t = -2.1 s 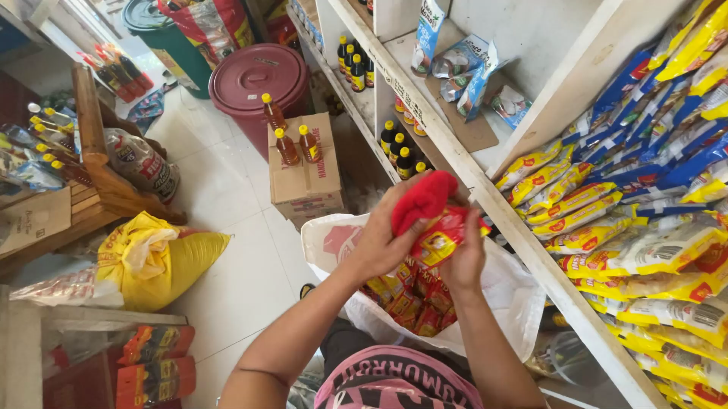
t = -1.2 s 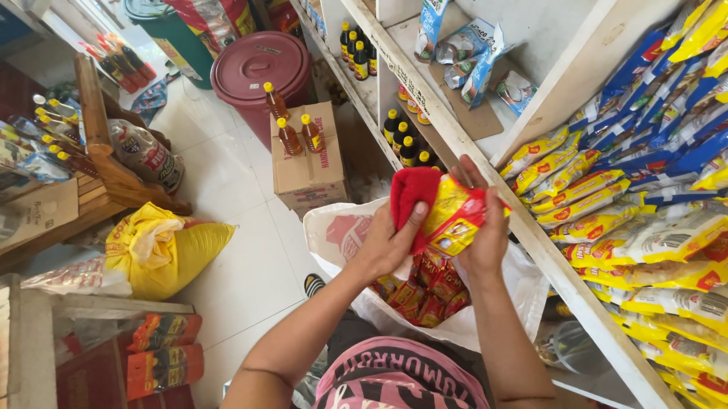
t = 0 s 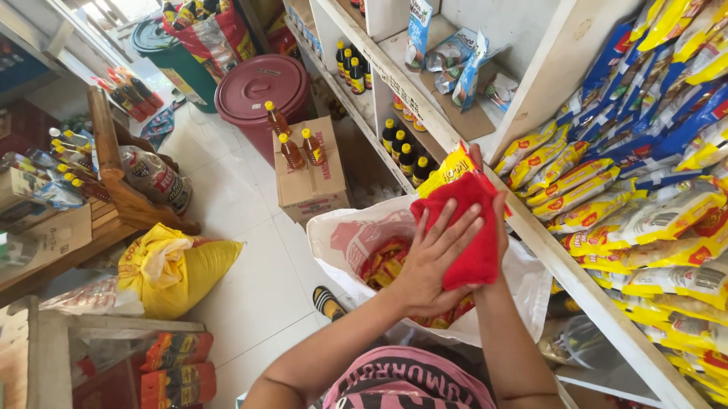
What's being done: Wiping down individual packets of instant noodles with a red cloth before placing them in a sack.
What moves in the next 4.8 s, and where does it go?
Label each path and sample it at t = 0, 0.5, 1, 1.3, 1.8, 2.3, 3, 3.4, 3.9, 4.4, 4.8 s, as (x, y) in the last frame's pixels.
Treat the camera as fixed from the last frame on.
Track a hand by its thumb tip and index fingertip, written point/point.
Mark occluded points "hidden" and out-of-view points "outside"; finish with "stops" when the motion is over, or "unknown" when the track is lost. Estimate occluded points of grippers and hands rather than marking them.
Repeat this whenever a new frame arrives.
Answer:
red cloth: (464, 233) (453, 250) (422, 224) (386, 185) (442, 237) (411, 182) (419, 171) (464, 199) (440, 198) (415, 215) (455, 220)
red and yellow Ho-Mi noodle packet: (461, 187) (465, 190) (473, 191) (448, 198) (462, 172) (445, 214) (451, 216) (468, 208) (490, 198) (490, 183) (481, 167)
left hand: (484, 287)/(482, 221) (460, 298)/(483, 255) (440, 237)/(445, 256) (398, 187)/(399, 201) (449, 271)/(468, 236) (408, 219)/(427, 167) (424, 204)/(430, 158) (466, 227)/(484, 219) (418, 236)/(445, 184) (419, 214)/(408, 234) (449, 254)/(477, 214)
right hand: (513, 174)/(458, 159) (511, 171)/(490, 175) (534, 202)/(511, 167) (508, 200)/(485, 177) (487, 196)/(455, 181) (426, 249)/(436, 202) (438, 233)/(447, 202) (433, 240)/(444, 205) (510, 193)/(495, 183) (533, 173)/(500, 166) (519, 166)/(472, 152)

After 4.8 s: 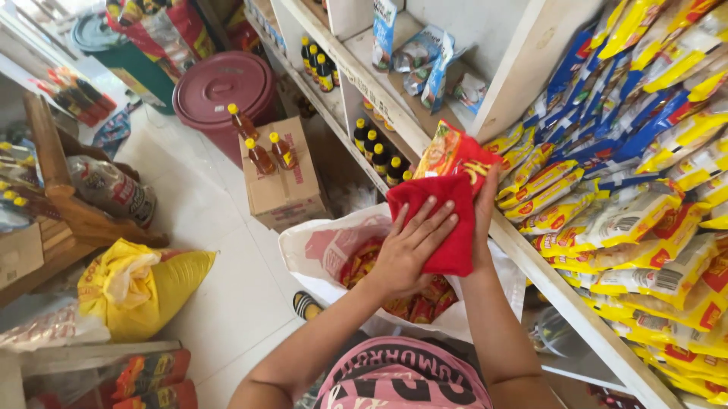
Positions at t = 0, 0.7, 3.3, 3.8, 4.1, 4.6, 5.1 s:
red cloth: (437, 222) (417, 176) hidden (343, 102) (319, 149) (279, 229) (449, 188)
red and yellow Ho-Mi noodle packet: (457, 168) (440, 203) hidden hidden hidden hidden hidden
red and yellow Ho-Mi noodle packet: hidden hidden hidden hidden hidden (443, 227) (427, 193)
left hand: (433, 256)/(457, 214) (421, 204)/(430, 159) unknown
right hand: (493, 166)/(448, 154) (471, 186)/(432, 175) unknown

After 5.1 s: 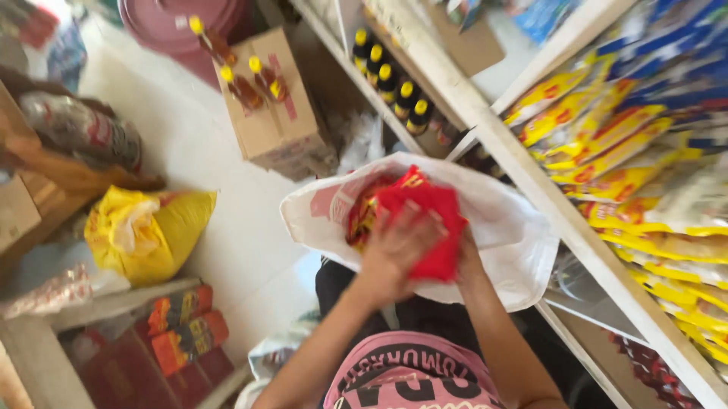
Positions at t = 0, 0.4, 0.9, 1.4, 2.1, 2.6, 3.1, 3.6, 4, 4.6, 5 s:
red cloth: (423, 229) (457, 252) (403, 211) (377, 205) (466, 290) (376, 213) (380, 233) (404, 243) (451, 260) (408, 192) (412, 259)
red and yellow Ho-Mi noodle packet: (407, 191) (428, 183) (462, 239) (465, 219) (459, 185) (474, 224) (453, 252) (446, 279) (436, 207) (441, 243) (436, 239)
left hand: (436, 280)/(445, 229) (462, 290)/(490, 260) (414, 239)/(439, 209) (403, 233)/(397, 203) (467, 336)/(488, 284) (399, 247)/(404, 210) (414, 261)/(387, 231) (443, 265)/(413, 249) (469, 308)/(487, 262) (413, 188)/(411, 206) (393, 216)/(412, 217)
right hand: (443, 220)/(447, 215) (449, 247)/(460, 211) (441, 255)/(454, 219) (481, 243)/(475, 204) (539, 219)/(479, 194) (561, 222)/(486, 196) (518, 250)/(491, 214) (486, 236)/(484, 257) (509, 231)/(474, 237) (491, 238)/(455, 229) (440, 269)/(484, 221)

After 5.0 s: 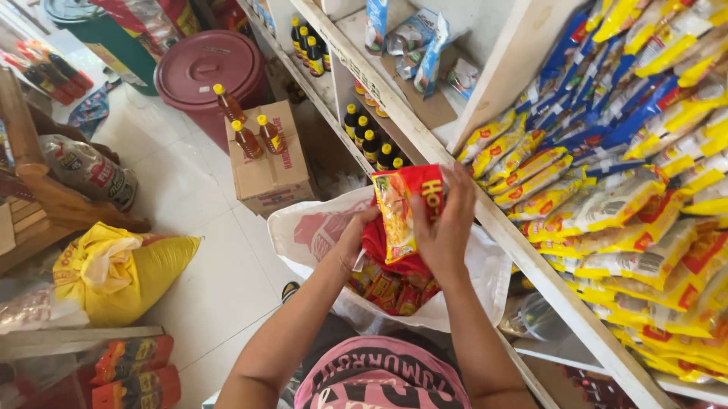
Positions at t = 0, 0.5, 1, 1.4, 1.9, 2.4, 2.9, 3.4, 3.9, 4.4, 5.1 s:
red cloth: (389, 248) (390, 174) (441, 231) (404, 179) (415, 185) (425, 210) (401, 165) (398, 170) (409, 178) (450, 242) (413, 188)
red and yellow Ho-Mi noodle packet: (409, 209) (434, 201) (435, 181) (451, 190) (446, 212) (439, 211) (432, 211) (449, 189) (456, 196) (438, 189) (444, 178)
left hand: (377, 207)/(393, 213) (390, 212)/(405, 162) (437, 266)/(469, 243) (407, 218)/(426, 172) (418, 222)/(436, 178) (420, 241)/(449, 217) (400, 197)/(412, 159) (414, 193)/(400, 161) (424, 210)/(421, 165) (444, 268)/(477, 246) (419, 213)/(416, 175)
right hand: (410, 193)/(441, 164) (466, 189)/(426, 177) (485, 189)/(438, 172) (432, 207)/(439, 189) (417, 224)/(418, 203) (411, 228)/(420, 193) (441, 200)/(432, 188) (494, 194)/(471, 171) (488, 198)/(472, 179) (494, 184)/(462, 169) (461, 201)/(449, 169)

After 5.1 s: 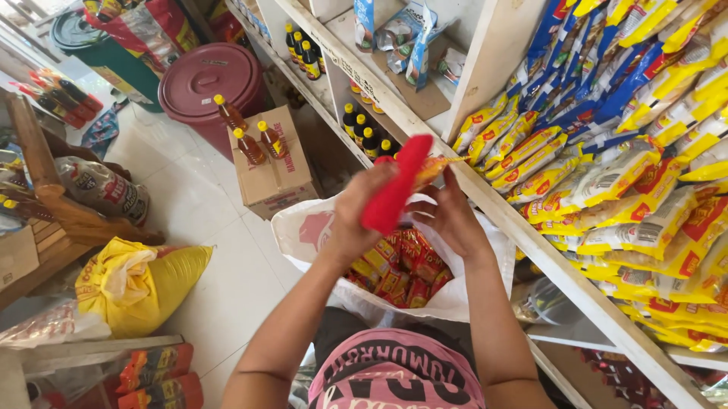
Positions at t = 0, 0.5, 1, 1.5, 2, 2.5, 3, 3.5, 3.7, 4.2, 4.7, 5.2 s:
red cloth: (397, 184) (391, 185) (409, 202) (417, 207) (359, 159) (427, 195) (395, 151) (371, 162) (416, 219) (417, 234) (382, 243) (385, 206)
red and yellow Ho-Mi noodle packet: (432, 170) (434, 200) (421, 180) (408, 159) (434, 193) (414, 156) (420, 207) (423, 189) (418, 170) (413, 175) (407, 208) (437, 212)
left hand: (406, 208)/(398, 170) (394, 246)/(412, 177) (412, 229)/(429, 204) (405, 239)/(436, 202) (364, 158)/(361, 171) (402, 228)/(445, 200) (397, 190)/(410, 140) (383, 188)/(379, 154) (431, 260)/(433, 218) (415, 278)/(434, 236) (366, 211)/(385, 213) (386, 252)/(399, 198)
right hand: (449, 192)/(438, 162) (400, 215)/(406, 183) (409, 212)/(413, 177) (458, 174)/(433, 149) (491, 189)/(442, 173) (468, 177)/(429, 165) (459, 180)/(414, 174) (461, 180)/(425, 174) (467, 183)/(448, 158) (469, 175)/(441, 155) (406, 183)/(445, 165) (447, 200)/(436, 187)

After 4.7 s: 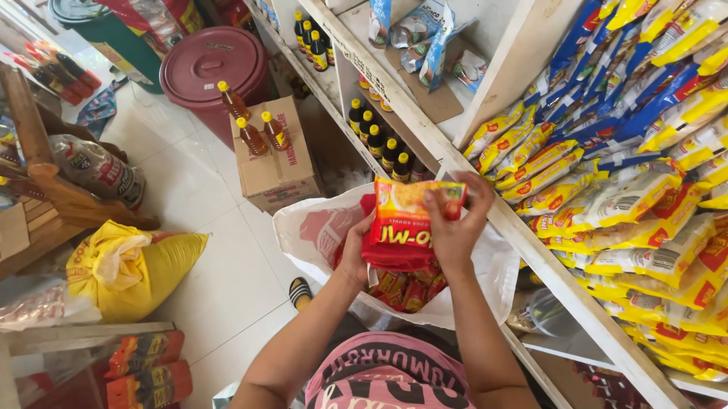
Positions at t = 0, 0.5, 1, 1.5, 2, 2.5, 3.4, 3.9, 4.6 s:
red cloth: (387, 244) (398, 211) (407, 210) (436, 227) (403, 186) (417, 210) (432, 245) (401, 181) (425, 241)
red and yellow Ho-Mi noodle packet: (416, 212) (447, 220) (451, 210) (446, 177) (446, 218) (439, 204) (429, 182) (431, 213) (418, 182)
left hand: (373, 212)/(392, 214) (397, 259)/(413, 205) (413, 263)/(429, 204) (434, 263)/(455, 231) (394, 213)/(426, 187) (427, 250)/(445, 213) (426, 294)/(457, 246) (384, 217)/(411, 165) (417, 298)/(447, 246)
right hand: (421, 189)/(463, 175) (460, 209)/(448, 194) (487, 203)/(467, 195) (500, 204)/(464, 189) (430, 225)/(433, 193) (417, 226)/(429, 191) (483, 186)/(436, 185) (473, 203)/(443, 190) (450, 205)/(426, 204)

